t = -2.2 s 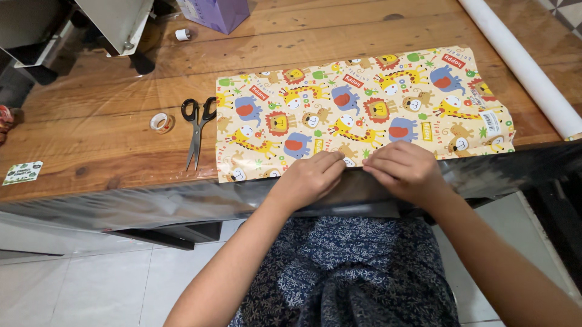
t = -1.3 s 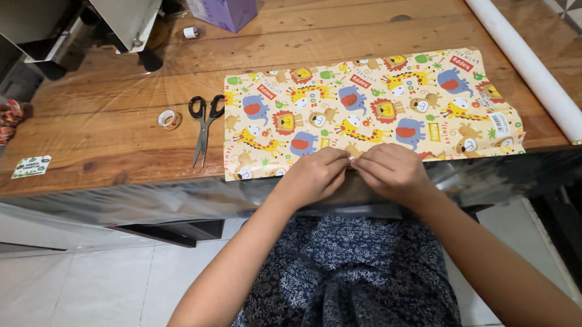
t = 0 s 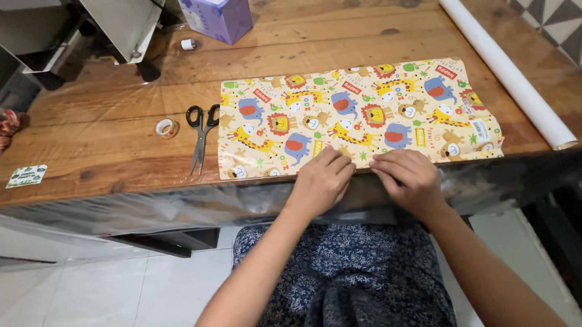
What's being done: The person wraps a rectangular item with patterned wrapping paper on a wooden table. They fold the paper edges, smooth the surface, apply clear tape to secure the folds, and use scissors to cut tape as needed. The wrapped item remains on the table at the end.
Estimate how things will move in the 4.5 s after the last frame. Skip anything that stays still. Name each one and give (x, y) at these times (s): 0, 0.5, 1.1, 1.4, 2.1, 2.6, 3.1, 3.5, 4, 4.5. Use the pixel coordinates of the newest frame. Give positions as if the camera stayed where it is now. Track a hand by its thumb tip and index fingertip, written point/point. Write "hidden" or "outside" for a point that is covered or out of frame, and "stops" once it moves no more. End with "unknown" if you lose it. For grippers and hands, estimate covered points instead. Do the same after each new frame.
folded animal-print wrapping paper: (355, 118) (365, 99) (357, 95) stops
black-handled scissors: (201, 134) (201, 134) (201, 134) (201, 134) (201, 134) (201, 134) (201, 134) (201, 134) (200, 149) (179, 136)
small roll of clear tape: (166, 128) (166, 128) (173, 141) (181, 143) (228, 144) (254, 148) (241, 162) (219, 163) (203, 169) (174, 175)
left hand: (351, 175)/(351, 166) (307, 172)/(296, 154) (159, 153)/(121, 130) (161, 145)/(120, 117) (204, 144)/(168, 111) (220, 152)/(214, 149) (223, 146)/(210, 149) (196, 149)/(204, 136) (157, 161)/(168, 139) (135, 172)/(123, 147)
right hand: (376, 168)/(375, 163) (353, 162)/(359, 142) (206, 153)/(187, 143) (201, 150)/(181, 138) (212, 142)/(208, 128) (240, 135)/(238, 131) (239, 125)/(239, 123) (197, 128)/(198, 122) (193, 128)/(176, 124) (194, 132)/(171, 125)

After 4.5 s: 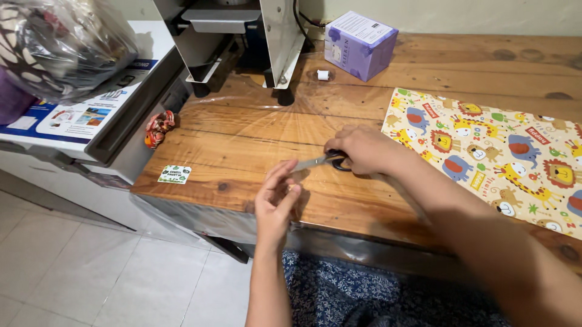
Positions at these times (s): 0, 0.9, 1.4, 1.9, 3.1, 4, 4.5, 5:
black-handled scissors: (323, 160) (440, 204) (436, 214) (435, 216) (420, 184) stops
small roll of clear tape: (290, 191) (362, 200) (369, 206) (366, 206) (381, 199) (397, 197) (379, 196) (385, 194)
left hand: (300, 188)/(295, 163) (357, 189)/(365, 165) (367, 202)/(381, 175) (367, 200)/(380, 171) (395, 202)/(386, 159) (405, 204)/(387, 158) (385, 200)/(375, 158) (397, 209)/(380, 145)
right hand: (345, 162)/(326, 150) (459, 221)/(440, 196) (452, 231)/(435, 205) (452, 226)/(436, 205) (395, 198)/(390, 190) (404, 187)/(404, 180) (397, 191)/(396, 177) (430, 191)/(434, 175)

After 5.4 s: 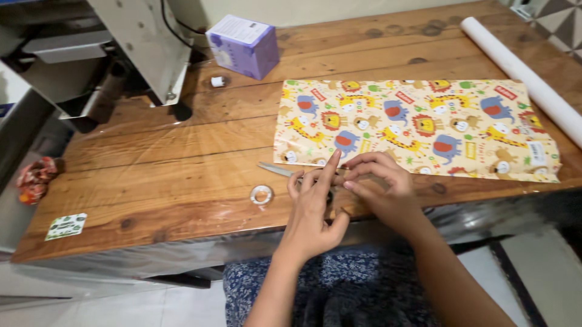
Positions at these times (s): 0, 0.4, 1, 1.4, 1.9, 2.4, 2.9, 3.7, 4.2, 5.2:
folded animal-print wrapping paper: (407, 125) (407, 125) (409, 134) (417, 143) (401, 148) (397, 149) stops
left hand: (342, 213)/(334, 150) (337, 196)/(334, 188) (352, 187)/(343, 159) (374, 198)/(365, 174) (363, 202)/(361, 187) (355, 199)/(353, 187) (428, 200)/(431, 189) (414, 201)/(418, 184) (370, 207)/(368, 198) (433, 208)/(440, 192)
right hand: (348, 187)/(352, 177) (426, 172)/(435, 135) (444, 183)/(450, 133) (465, 197)/(460, 153) (455, 197)/(459, 153) (478, 192)/(496, 162) (475, 195)/(492, 168) (480, 191)/(500, 168) (466, 188)/(474, 162) (493, 183)/(493, 177)

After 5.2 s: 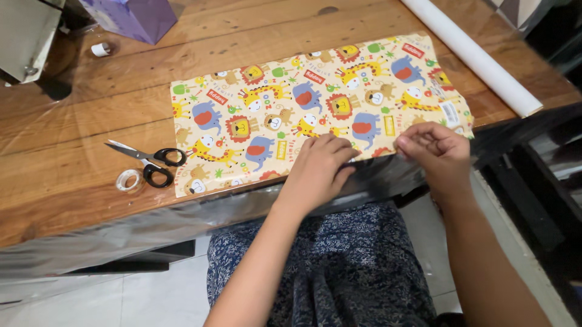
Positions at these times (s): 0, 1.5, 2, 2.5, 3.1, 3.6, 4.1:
left hand: (349, 172)/(354, 155) (359, 161)/(368, 149) (358, 162)/(365, 151) (347, 165)/(366, 150) (354, 159)/(358, 124) (356, 165)/(372, 141) (354, 164)/(366, 142)
right hand: (404, 139)/(404, 133) (391, 152)/(397, 130) (403, 146)/(414, 132) (411, 138)/(411, 133) (403, 129)/(391, 106) (480, 123)/(489, 97) (406, 145)/(409, 139)

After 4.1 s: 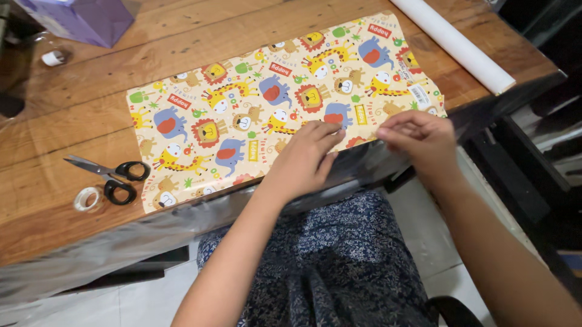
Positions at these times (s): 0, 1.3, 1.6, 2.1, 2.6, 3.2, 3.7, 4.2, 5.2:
left hand: (331, 158)/(341, 134) (333, 155)/(348, 135) (333, 155)/(349, 137) (337, 159)/(353, 136) (347, 147)/(354, 139) (348, 146)/(353, 138) (350, 145)/(356, 138) (350, 155)/(358, 135) (342, 157)/(351, 141)
right hand: (383, 134)/(386, 127) (371, 140)/(371, 136) (371, 139)/(372, 135) (370, 139)/(371, 135) (371, 139)/(372, 135) (368, 140)/(372, 137) (368, 140)/(377, 125) (375, 147)/(374, 126) (380, 140)/(381, 135)

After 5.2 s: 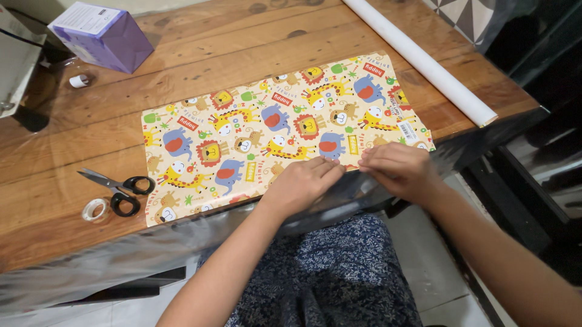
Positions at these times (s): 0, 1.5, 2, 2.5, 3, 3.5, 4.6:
folded animal-print wrapping paper: (284, 134) (265, 109) (250, 97) (254, 101) (251, 102) (255, 110) (253, 110)
left hand: (329, 183)/(338, 168) (275, 159)/(278, 153) (260, 161)/(236, 138) (253, 159)/(239, 129) (237, 191)/(222, 153) (230, 223)/(225, 171) (219, 216)/(236, 191)
right hand: (365, 169)/(365, 164) (378, 173)/(373, 165) (285, 209)/(285, 194) (294, 147)/(284, 131) (338, 193)/(320, 141) (350, 191)/(330, 149) (364, 165)/(342, 155)

